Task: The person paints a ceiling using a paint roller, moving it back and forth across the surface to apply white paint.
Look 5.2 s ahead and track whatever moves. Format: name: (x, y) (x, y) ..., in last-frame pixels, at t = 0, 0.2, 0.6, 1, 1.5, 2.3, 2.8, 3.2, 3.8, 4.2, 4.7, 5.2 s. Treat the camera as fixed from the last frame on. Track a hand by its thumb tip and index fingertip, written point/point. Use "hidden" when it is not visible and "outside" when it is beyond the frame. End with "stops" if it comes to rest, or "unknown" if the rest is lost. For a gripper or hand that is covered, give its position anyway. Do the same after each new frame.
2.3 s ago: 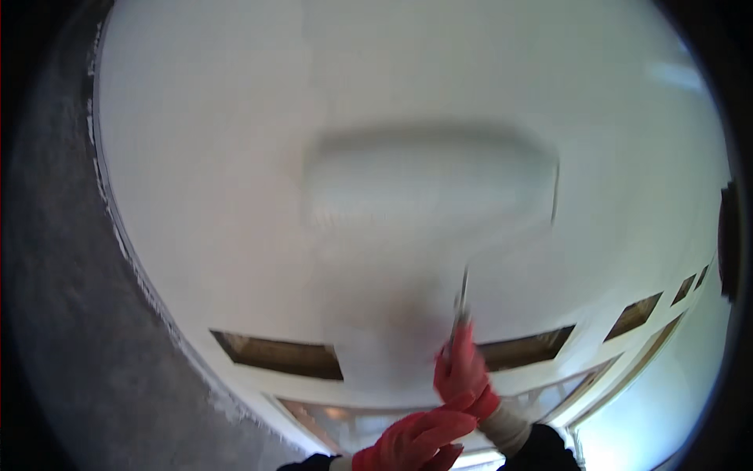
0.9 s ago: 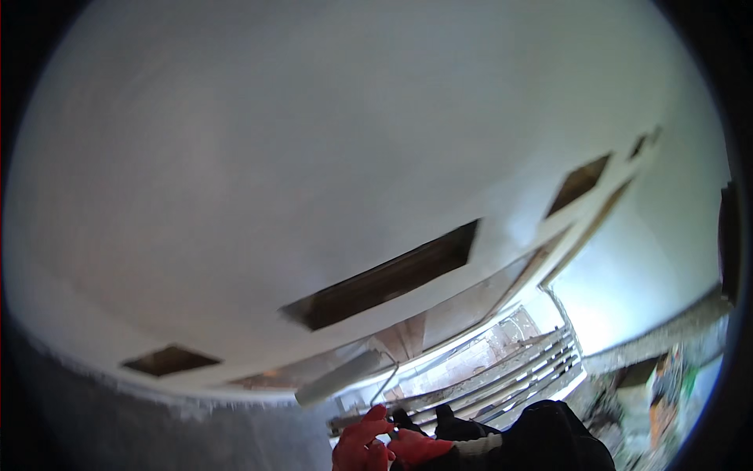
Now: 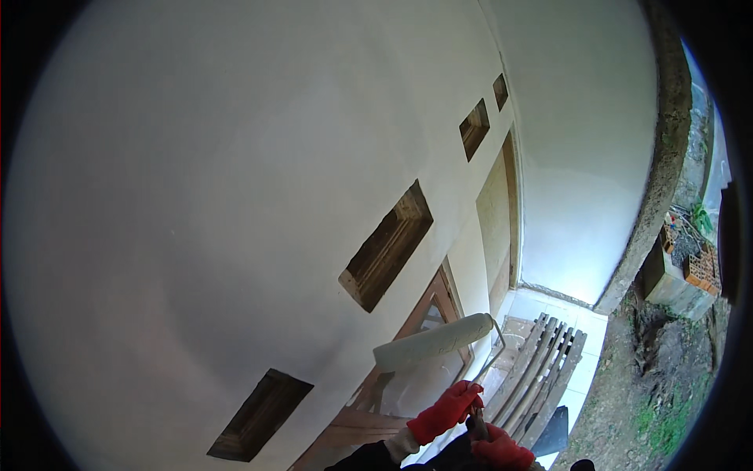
white paint roller: (434, 341) (427, 304) (436, 291) (445, 274) (426, 240) (410, 224) (411, 225) (402, 196) (373, 111) outside hidden hidden
left hand: (476, 385)/(482, 389) (477, 351)/(480, 356) (482, 320)/(484, 324) (493, 292)/(493, 295) (479, 246)/(481, 251) (463, 229)/(465, 233) (459, 228)/(464, 234) (459, 214)/(448, 206) (454, 207)/(442, 177) (413, 182)/(399, 151) (319, 116)/(301, 74) (361, 173)/(342, 135)
right hand: (473, 439)/(471, 425) (477, 404)/(474, 399) (483, 370)/(484, 364) (495, 343)/(498, 330) (493, 294)/(490, 280) (482, 274)/(474, 259) (487, 276)/(479, 255) (480, 258)/(469, 236) (469, 189)/(456, 162) (399, 31)/(386, 8) unknown

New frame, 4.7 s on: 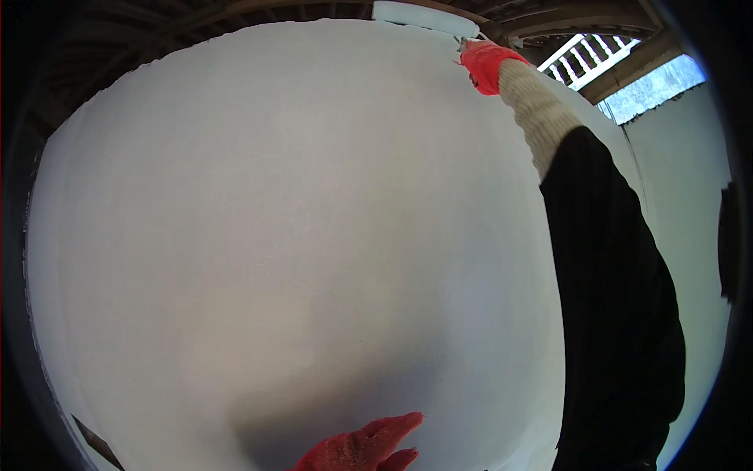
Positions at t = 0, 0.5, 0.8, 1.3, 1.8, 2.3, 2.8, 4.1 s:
white paint roller: (427, 18) (521, 74) (502, 321) outside outside (442, 333) (407, 15) outside
left hand: (408, 453)/(416, 417) outside/(420, 466) outside outside outside outside outside outside
right hand: (456, 56)/(455, 60) (519, 132)/(529, 106) outside/(550, 439) outside outside outside/(504, 441) (484, 105)/(481, 93) outside

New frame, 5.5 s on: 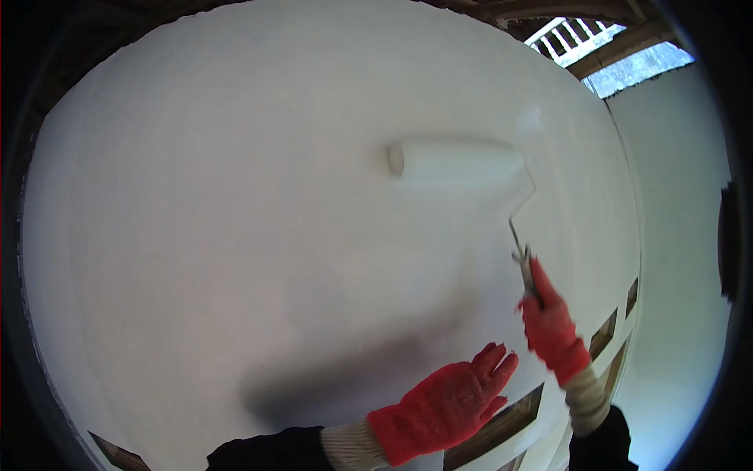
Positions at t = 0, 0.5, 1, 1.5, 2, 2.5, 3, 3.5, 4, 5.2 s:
white paint roller: (456, 160) outside (488, 86) (563, 322) outside outside outside (458, 465) (468, 391) outside
left hand: (499, 399)/(508, 353) (502, 409)/(508, 365) outside/(468, 451) outside outside outside outside outside outside/(513, 455) (383, 341)/(371, 293)
right hand: (524, 298)/(526, 258) (451, 42)/(449, 39) (485, 75)/(482, 63) (567, 438)/(575, 413) outside outside outside outside outside/(517, 455) (418, 46)/(419, 41)

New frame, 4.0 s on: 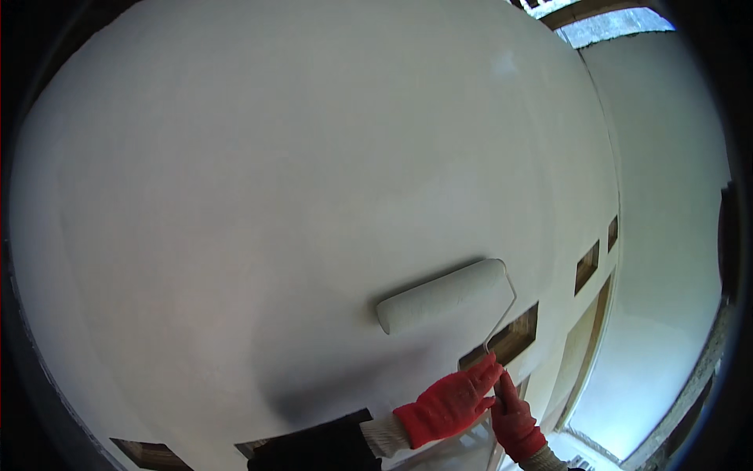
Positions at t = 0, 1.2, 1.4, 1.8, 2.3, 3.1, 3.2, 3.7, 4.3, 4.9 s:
white paint roller: (442, 297) outside outside (491, 43) (474, 398) (426, 462) (427, 461) (421, 423) (372, 166) outside
left hand: (491, 399)/(496, 363) (326, 206)/(315, 169) (338, 259)/(333, 206) (368, 416)/(372, 367) outside outside outside outside (408, 427)/(425, 391) (413, 394)/(419, 353)
right hand: (495, 401)/(504, 369) outside (375, 2)/outside (485, 70)/(490, 53) outside/(511, 456) outside outside outside (452, 310)/(454, 271) outside

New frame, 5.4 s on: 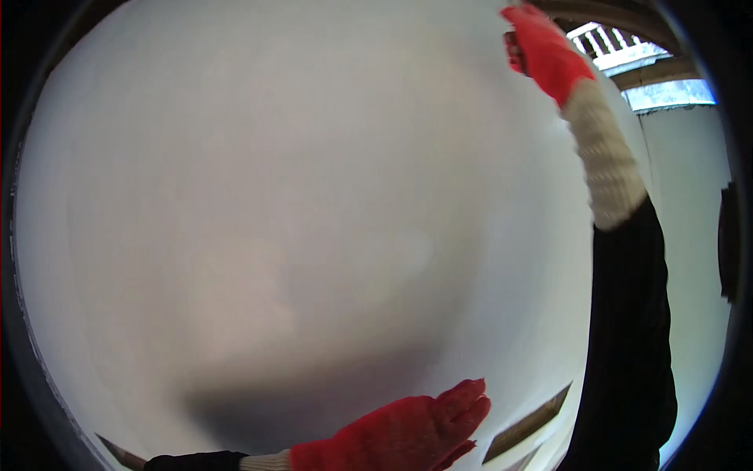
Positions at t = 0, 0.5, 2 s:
white paint roller: (515, 47) (582, 367) outside
left hand: (466, 441)/(483, 403) outside outside
right hand: (515, 19)/(514, 22) outside outside

